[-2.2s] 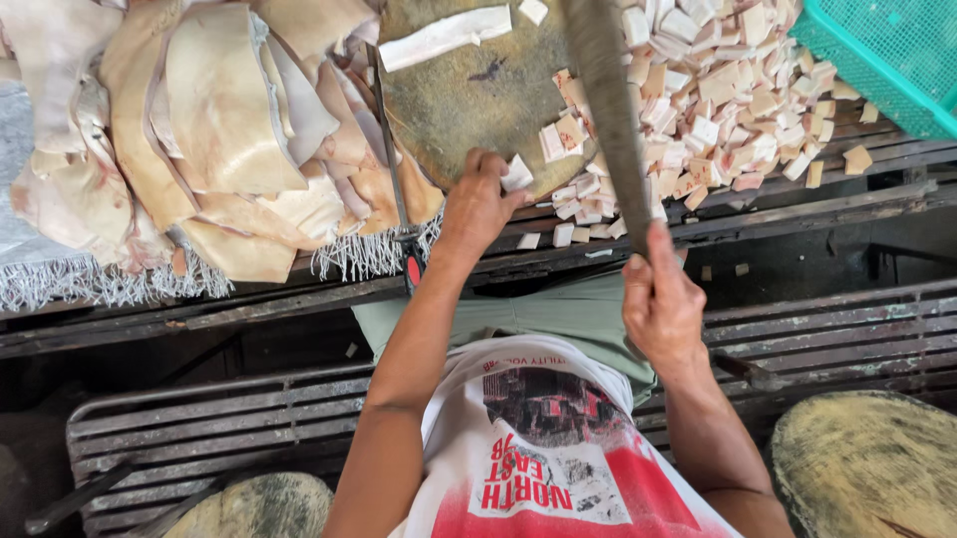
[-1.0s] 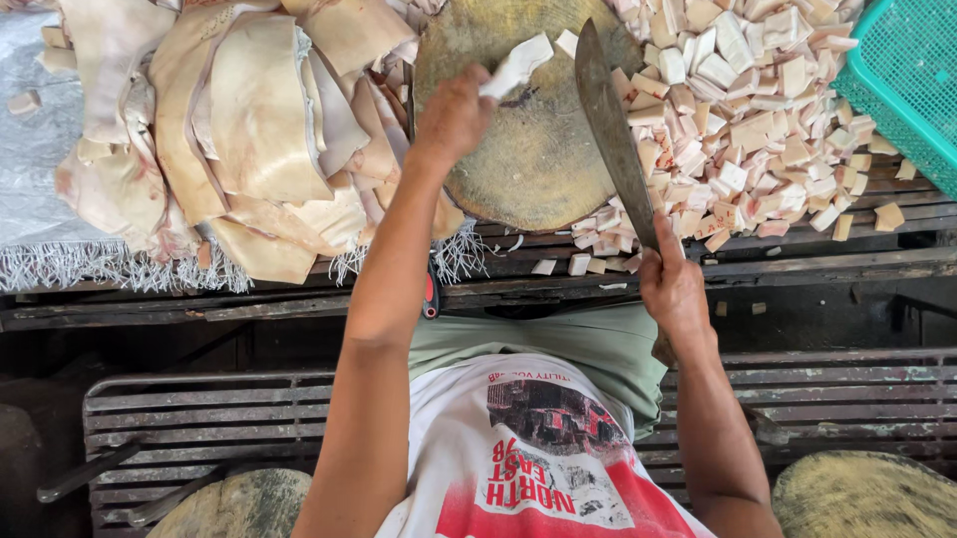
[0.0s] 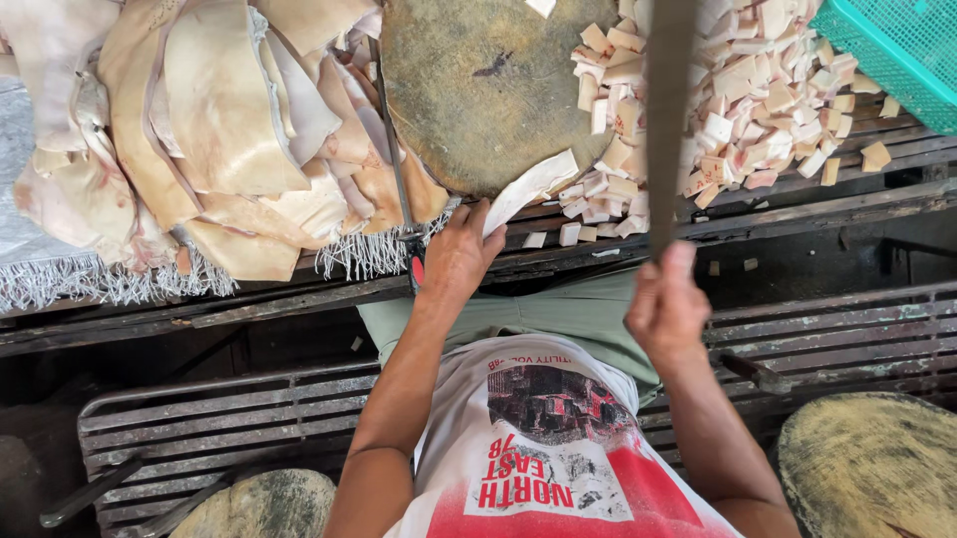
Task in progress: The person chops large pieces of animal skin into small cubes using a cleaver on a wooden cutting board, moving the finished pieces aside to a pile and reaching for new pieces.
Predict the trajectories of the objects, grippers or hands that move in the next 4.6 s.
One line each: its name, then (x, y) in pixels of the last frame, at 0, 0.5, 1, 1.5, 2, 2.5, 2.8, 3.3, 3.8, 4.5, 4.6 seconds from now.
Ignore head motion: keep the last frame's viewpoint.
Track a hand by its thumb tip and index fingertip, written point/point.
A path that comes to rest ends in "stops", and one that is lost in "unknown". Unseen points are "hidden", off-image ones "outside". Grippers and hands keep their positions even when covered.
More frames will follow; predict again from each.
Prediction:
long-bladed cleaver: (667, 127) (619, 140) (569, 156) (532, 168) (527, 170) (520, 177) (547, 170) (638, 17) outside (529, 1) (525, 9)
narrow white skin strip: (526, 188) (522, 188) (527, 174) (520, 173) (512, 177) (507, 184) (506, 166) hidden hidden hidden hidden
left hand: (503, 229)/(485, 200) (508, 220)/(492, 192) (508, 204)/(496, 185) (508, 199)/(497, 184) (509, 194)/(497, 186) (503, 206)/(495, 186) (491, 209)/(486, 201) (556, 164)/(511, 105) (535, 163)/(505, 121) (309, 37)/outside (241, 31)/outside
right hand: (648, 265)/(682, 235) (630, 267)/(655, 237) (614, 270)/(617, 223) (594, 282)/(588, 237) (588, 289)/(582, 242) (590, 299)/(583, 254) (618, 307)/(621, 263) (681, 134)/(682, 83) (613, 84)/(632, 36) (562, 120)/(548, 81) (555, 118)/(543, 87)

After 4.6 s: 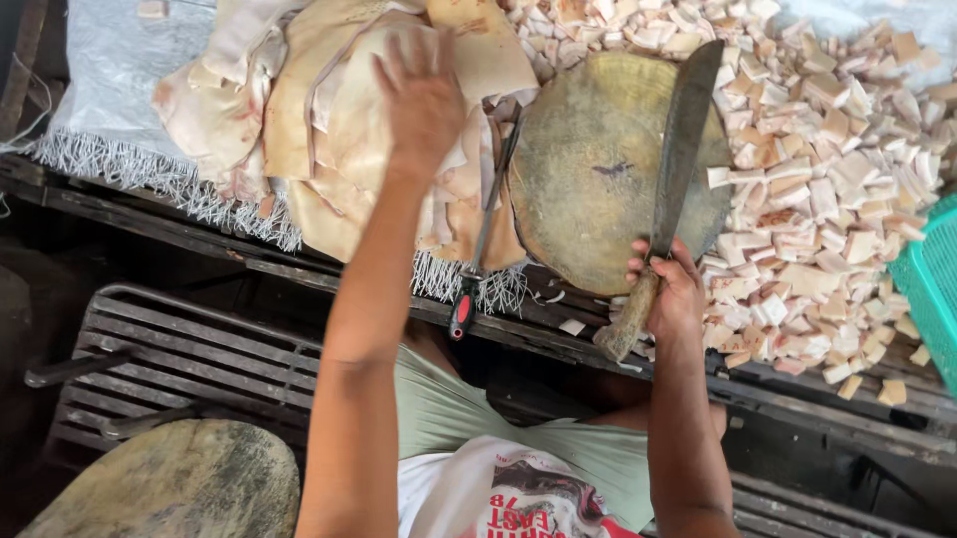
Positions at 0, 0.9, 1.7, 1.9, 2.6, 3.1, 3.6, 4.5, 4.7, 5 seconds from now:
long-bladed cleaver: (676, 172) outside outside (426, 14) (544, 79) (296, 44) (255, 63) (718, 253) (660, 280) (648, 275)
large pale skin sheet: (247, 30) outside outside (239, 18) (398, 84) (467, 166) stops
white skin slab with red marks: (212, 123) (212, 123) (212, 123) (212, 123) (212, 123) (241, 118) (255, 105) (549, 226) (563, 244) (605, 216)
left hand: (452, 87)/(439, 35) (240, 109)/(179, 2) (191, 36)/(183, 21) (245, 66)/(231, 31) (494, 180)/(498, 170) (205, 133)/(148, 119) (197, 99)/(182, 96) (500, 265)/(487, 233) (524, 274)/(509, 252) (584, 265)/(577, 241)
right hand: (659, 263)/(658, 233) (310, 8)/outside (336, 47)/(337, 5) (419, 75)/(429, 29) (526, 158)/(529, 134) (303, 112)/(311, 58) (284, 134)/(279, 110) (672, 347)/(668, 326) (641, 378)/(661, 342) (639, 392)/(661, 362)

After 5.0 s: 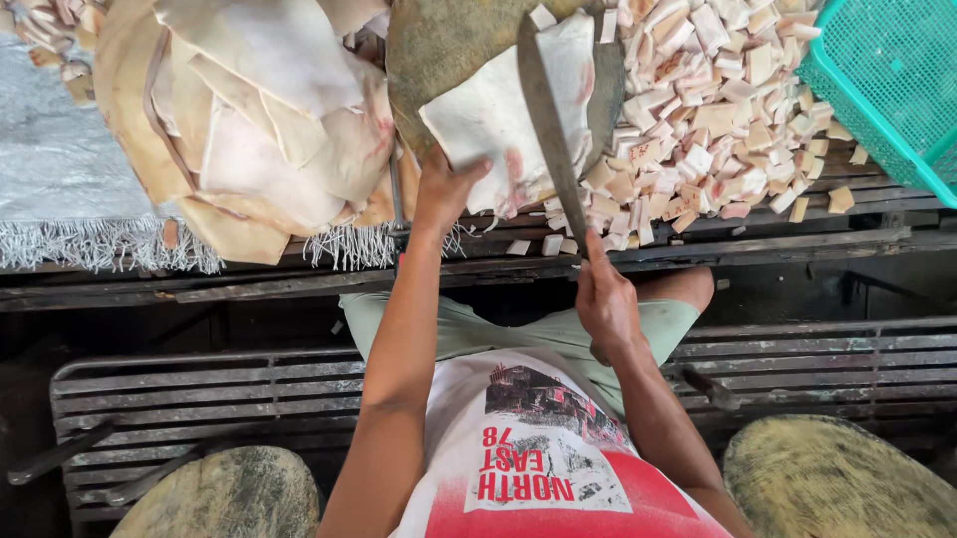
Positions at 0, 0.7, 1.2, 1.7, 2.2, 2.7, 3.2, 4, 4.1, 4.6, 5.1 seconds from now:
long-bladed cleaver: (553, 149) (548, 163) (550, 134) (804, 141) (548, 127) (545, 149) (590, 104) (572, 132) (572, 136) (559, 121) (549, 140)
white skin slab with red marks: (508, 117) (516, 120) (512, 128) (513, 123) (494, 139) (471, 165) (482, 123) (512, 131) (508, 136) (500, 159) (499, 168)
triangular white skin piece: hidden hidden hidden hidden hidden (573, 106) (612, 63) (604, 70) stops
left hand: (489, 165)/(476, 144) (493, 165)/(481, 146) (489, 181)/(475, 151) (488, 185)/(472, 152) (482, 185)/(473, 160) (472, 190)/(455, 150) (529, 166)/(510, 147) (506, 140)/(452, 115) (506, 152)/(448, 117) (486, 189)/(436, 142) (483, 183)/(433, 137)
right hand: (586, 269)/(595, 231) (596, 286)/(597, 242) (587, 256)/(595, 213) (675, 240)/(751, 226) (589, 243)/(597, 201) (586, 266)/(586, 224) (627, 218)/(631, 177) (600, 240)/(607, 195) (602, 240)/(610, 198) (595, 239)/(600, 192) (598, 253)/(598, 208)

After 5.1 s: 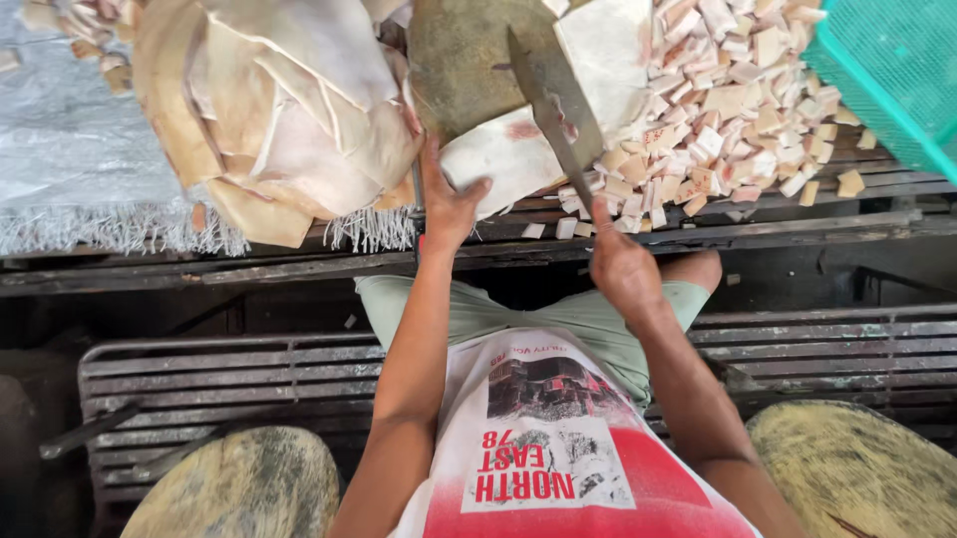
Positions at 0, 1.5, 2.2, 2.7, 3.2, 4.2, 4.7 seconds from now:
long-bladed cleaver: (552, 127) (544, 123) (566, 118) (536, 110) (583, 109) (734, 108) (534, 136)
white skin slab with red marks: (502, 157) (495, 143) (485, 150) (516, 132) (527, 130) (519, 135) (526, 148)
left hand: (484, 172)/(433, 125) (491, 166)/(451, 126) (486, 168)/(451, 126) (518, 151)/(468, 102) (519, 154)/(470, 105) (474, 169)/(447, 145) (533, 167)/(494, 127)
right hand: (601, 244)/(602, 198) (587, 236)/(593, 193) (604, 229)/(609, 186) (584, 224)/(581, 180) (590, 214)/(588, 190) (663, 230)/(717, 202) (582, 248)/(586, 206)

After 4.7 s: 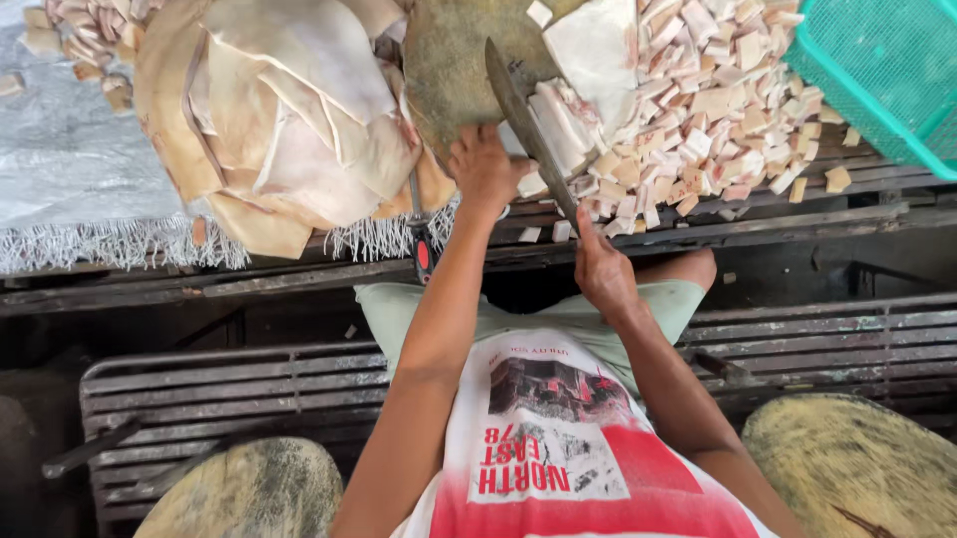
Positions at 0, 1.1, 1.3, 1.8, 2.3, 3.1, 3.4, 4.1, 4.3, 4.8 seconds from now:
long-bladed cleaver: (531, 138) (643, 129) (618, 105) (613, 70) (727, 101) (683, 117) (653, 113) (773, 110) (565, 133) (571, 119)
triangular white skin piece: (598, 57) (598, 57) (598, 57) (598, 57) (598, 57) (611, 44) (533, 134) (506, 164) stops
bunch of skin strips: (565, 127) (576, 147) (554, 131) (460, 30) stops
left hand: (531, 167)/(492, 130) (543, 155)/(588, 125) (528, 134)/(555, 102) (516, 80)/outside (601, 70)/(547, 10) (594, 28)/(577, 22) (507, 163)/(495, 139) (484, 197)/(468, 170) stops
right hand: (581, 245)/(584, 204) (629, 208)/(647, 176) (609, 191)/(624, 157) (605, 168)/(621, 123) (683, 198)/(715, 162) (657, 209)/(685, 174) (645, 218)/(675, 172) (696, 236)/(753, 211) (619, 251)/(617, 207) (607, 246)/(615, 208)

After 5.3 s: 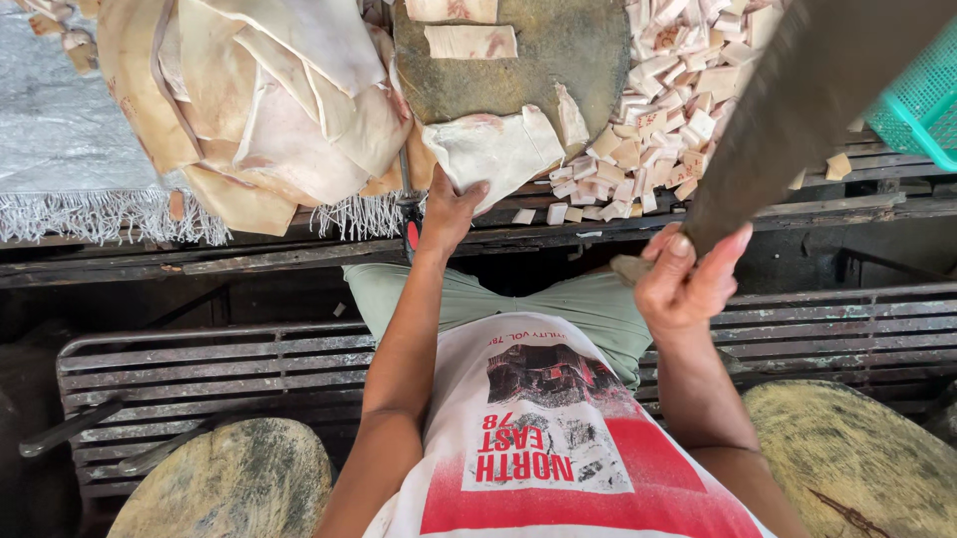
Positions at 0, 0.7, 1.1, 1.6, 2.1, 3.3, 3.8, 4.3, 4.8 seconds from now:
long-bladed cleaver: (778, 127) (531, 117) (793, 126) (567, 102) (506, 119) (626, 120) (625, 119) (673, 98) (589, 105)
triangular white skin piece: (493, 152) (495, 145) (500, 145) (488, 145) (496, 145) (528, 164) (491, 90) (476, 52) (476, 52)
left hand: (485, 184)/(464, 152) (497, 173)/(480, 173) (496, 171)/(476, 166) (495, 171)/(478, 164) (501, 166)/(462, 156) (514, 183)/(560, 111) (497, 81)/(513, 35) (595, 89)/(619, 84) (479, 75)/(477, 11)
right hand: (671, 233)/(679, 222) (580, 241)/(578, 197) (661, 240)/(705, 207) (600, 227)/(606, 182) (574, 237)/(572, 190) (624, 220)/(644, 178) (618, 213)/(642, 173) (646, 204)/(676, 168) (581, 213)/(594, 166)

